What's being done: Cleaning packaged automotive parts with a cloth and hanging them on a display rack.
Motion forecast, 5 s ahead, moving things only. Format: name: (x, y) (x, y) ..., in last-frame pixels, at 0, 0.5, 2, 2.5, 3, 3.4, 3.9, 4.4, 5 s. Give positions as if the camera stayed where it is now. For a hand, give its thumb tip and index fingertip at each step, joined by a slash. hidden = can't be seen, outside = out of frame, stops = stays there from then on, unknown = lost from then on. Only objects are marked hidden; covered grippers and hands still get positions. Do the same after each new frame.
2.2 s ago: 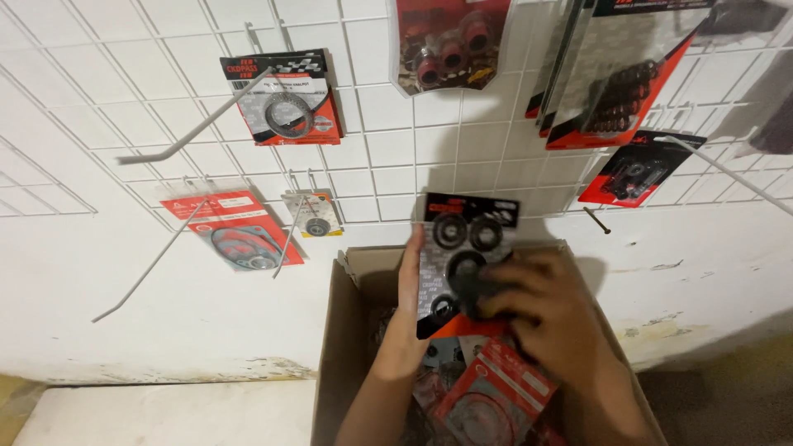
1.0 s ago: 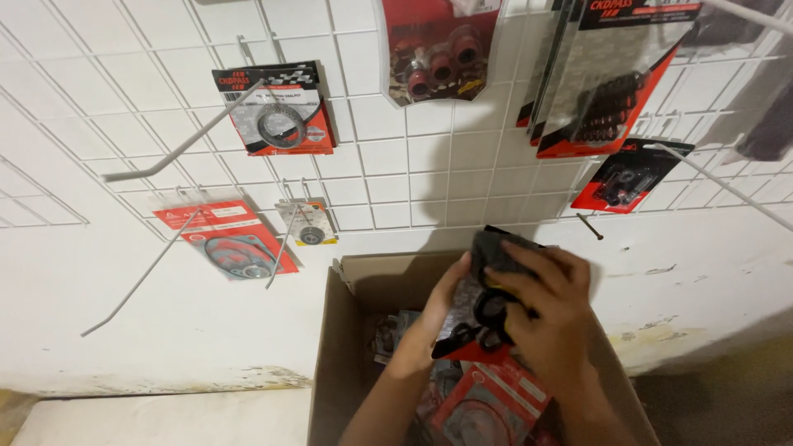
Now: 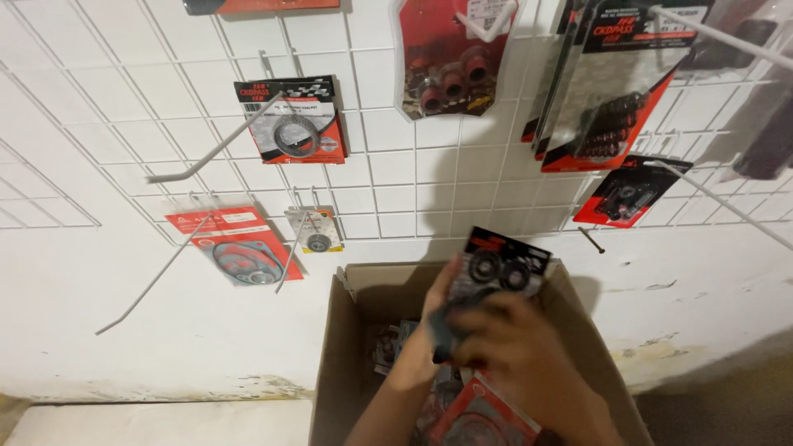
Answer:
black and red pack of ring seals: (491, 292) (489, 295) (471, 290) (495, 306) (473, 294) (471, 289) (433, 272) (432, 273) (484, 291)
dark gray and yellow cloth: (449, 330) (442, 336) (486, 296) (510, 272) (509, 272) (503, 274) (474, 331) (490, 317) (470, 330)
left hand: (459, 257)/(489, 266) (451, 258)/(477, 269) (430, 258)/(467, 252) (451, 268)/(489, 265) (425, 251)/(456, 244) (421, 253)/(450, 247) (381, 267)/(417, 240) (379, 267)/(418, 234) (447, 263)/(478, 256)
right hand: (493, 353)/(468, 347) (476, 362)/(456, 357) (508, 325)/(490, 312) (518, 310)/(505, 290) (528, 309)/(511, 289) (522, 316)/(503, 292) (485, 360)/(476, 332) (495, 349)/(485, 323) (495, 353)/(475, 341)

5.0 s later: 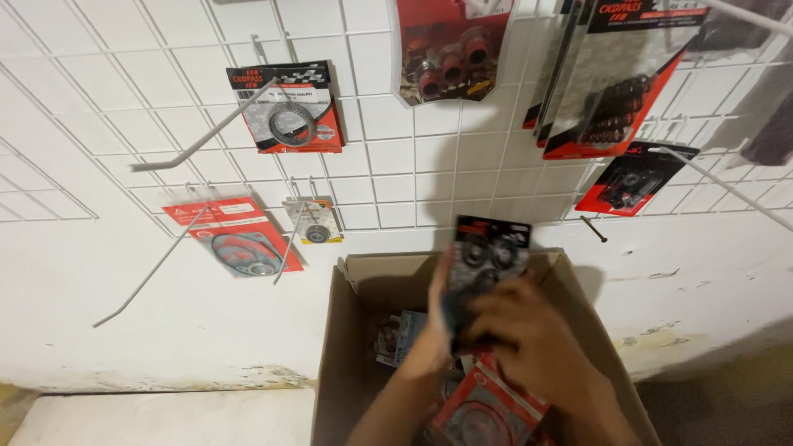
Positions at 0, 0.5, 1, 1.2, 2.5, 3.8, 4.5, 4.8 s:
black and red pack of ring seals: (486, 280) (512, 308) (499, 301) (487, 291) (492, 286) (467, 256) (494, 284) (504, 291)
dark gray and yellow cloth: (471, 320) (533, 248) (507, 254) (533, 251) (480, 307) (570, 258) (519, 261) (523, 243)
left hand: (448, 253)/(479, 245) (478, 262)/(504, 265) (459, 258)/(484, 253) (454, 252)/(485, 250) (458, 251)/(491, 251) (446, 275)/(463, 259) (442, 280)/(497, 258) (449, 276)/(475, 259)
right hand: (496, 342)/(477, 331) (542, 273)/(534, 262) (525, 286)/(513, 272) (544, 288)/(531, 267) (497, 334)/(483, 318) (552, 259)/(584, 221) (500, 288)/(518, 235) (521, 276)/(515, 234)

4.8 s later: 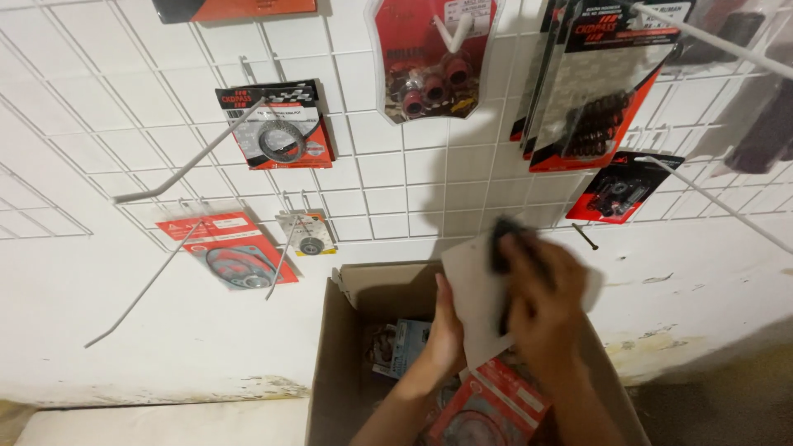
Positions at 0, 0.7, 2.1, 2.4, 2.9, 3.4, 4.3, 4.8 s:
black and red pack of ring seals: (496, 300) (490, 296) (433, 265) (444, 261) (467, 273) (472, 279) (463, 277) (473, 283)
dark gray and yellow cloth: (511, 254) (496, 260) (452, 299) (444, 329) (456, 343) (454, 353) (492, 324) (478, 292)
left hand: (440, 286)/(467, 268) (448, 278)/(489, 269) (368, 262)/(411, 238) (383, 259)/(420, 243) (419, 257)/(432, 238) (417, 253)/(433, 239) (411, 248)/(423, 243) (431, 272)/(474, 260)
right hand: (510, 287)/(502, 245) (495, 297)/(488, 263) (455, 340)/(450, 311) (448, 364)/(436, 338) (485, 375)/(466, 363) (480, 380)/(461, 376) (525, 345)/(501, 335) (474, 328)/(479, 297)

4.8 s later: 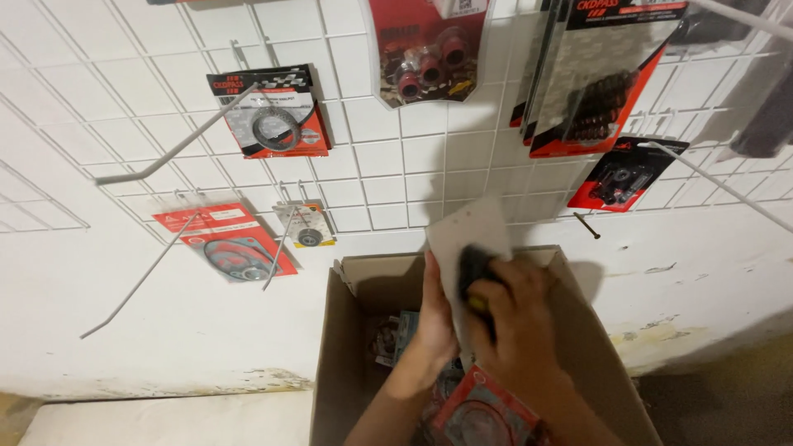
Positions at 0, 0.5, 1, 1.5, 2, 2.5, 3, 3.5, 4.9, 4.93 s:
black and red pack of ring seals: (473, 273) (510, 279) (521, 260) (513, 283) (506, 286) (485, 273) (486, 276) (489, 280) (465, 266) (463, 266)
dark gray and yellow cloth: (478, 280) (583, 292) (508, 265) (494, 259) (496, 254) (510, 234) (512, 261) (519, 274) (462, 236) (454, 247)
left hand: (430, 262)/(474, 249) (502, 280)/(448, 213) (502, 287)/(493, 244) (485, 297)/(487, 247) (478, 294)/(486, 250) (459, 259)/(466, 243) (452, 257)/(471, 265) (456, 263)/(481, 268) (425, 245)/(472, 242) (421, 242)/(467, 242)
right hand: (473, 317)/(479, 285) (532, 286)/(586, 235) (508, 286)/(528, 247) (499, 288)/(473, 260) (504, 286)/(475, 258) (524, 266)/(495, 231) (519, 287)/(495, 249) (511, 297)/(494, 269) (465, 266)/(448, 227) (462, 280)/(442, 247)

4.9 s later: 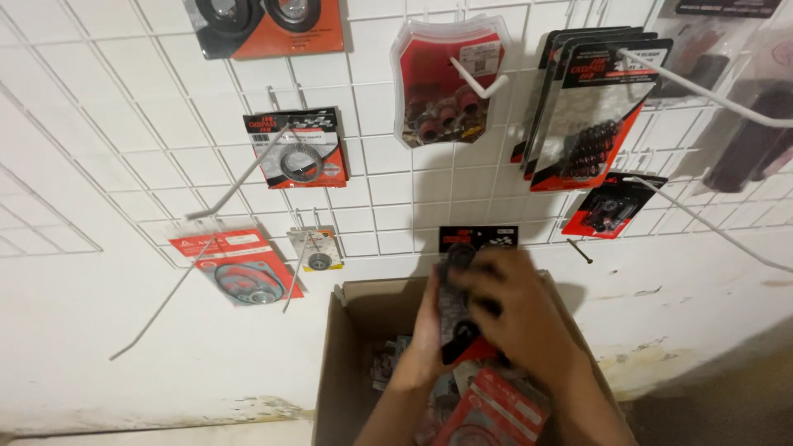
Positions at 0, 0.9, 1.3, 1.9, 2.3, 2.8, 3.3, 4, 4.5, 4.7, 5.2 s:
black and red pack of ring seals: (475, 295) (448, 275) (448, 277) (450, 275) (465, 285) (474, 291) (488, 300) (508, 319) (501, 308) (467, 284) (447, 273)
dark gray and yellow cloth: (468, 278) (448, 338) (478, 329) (497, 320) (511, 316) (519, 304) (510, 306) (521, 280) (548, 267) (511, 300) (510, 319)
left hand: (435, 272)/(477, 272) (396, 262)/(436, 259) (400, 265)/(445, 248) (404, 264)/(447, 245) (423, 268)/(463, 255) (429, 272)/(472, 266) (450, 282)/(489, 278) (482, 298)/(511, 294) (464, 285)/(497, 283) (426, 268)/(469, 258) (401, 265)/(442, 248)
right hand: (476, 309)/(457, 277) (460, 370)/(440, 347) (474, 345)/(468, 313) (492, 328)/(488, 302) (507, 322)/(503, 297) (513, 309)/(513, 281) (505, 313)/(505, 283) (526, 295)/(524, 268) (543, 291)/(537, 257) (517, 314)/(505, 287) (502, 323)/(500, 303)

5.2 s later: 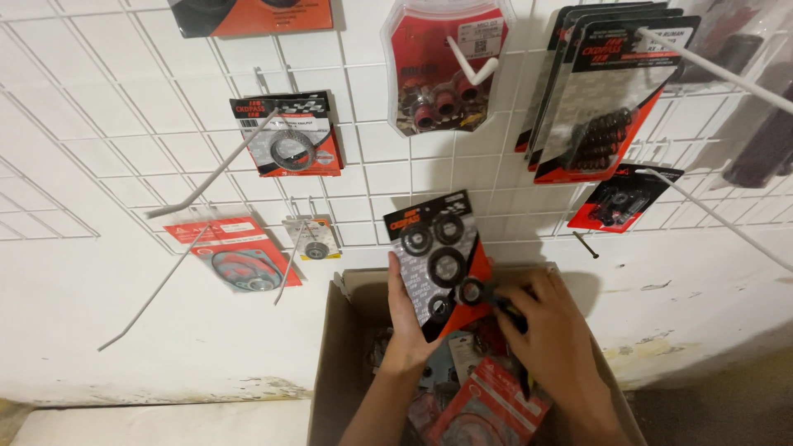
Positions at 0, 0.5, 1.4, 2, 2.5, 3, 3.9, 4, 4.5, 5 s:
black and red pack of ring seals: (442, 264) (460, 271) (493, 290) (483, 290) (477, 285) (483, 317) (475, 278) (465, 284) stops
dark gray and yellow cloth: (506, 312) (480, 323) (491, 315) (486, 298) (455, 280) (493, 255) (447, 308) (460, 280) (452, 287) (460, 285)
left hand: (394, 255)/(437, 238) (411, 270)/(455, 247) (451, 277)/(492, 264) (450, 278)/(490, 290) (443, 274)/(472, 265) (472, 285)/(508, 277) (437, 268)/(474, 271) (425, 266)/(464, 276) (412, 263)/(447, 254) (418, 276)/(443, 259)
right hand: (497, 316)/(496, 295) (476, 332)/(477, 302) (478, 322)/(480, 293) (482, 314)/(484, 293) (459, 299)/(461, 268) (488, 271)/(498, 241) (445, 331)/(438, 302) (468, 302)/(461, 273) (459, 304)/(439, 286) (461, 302)/(459, 276)

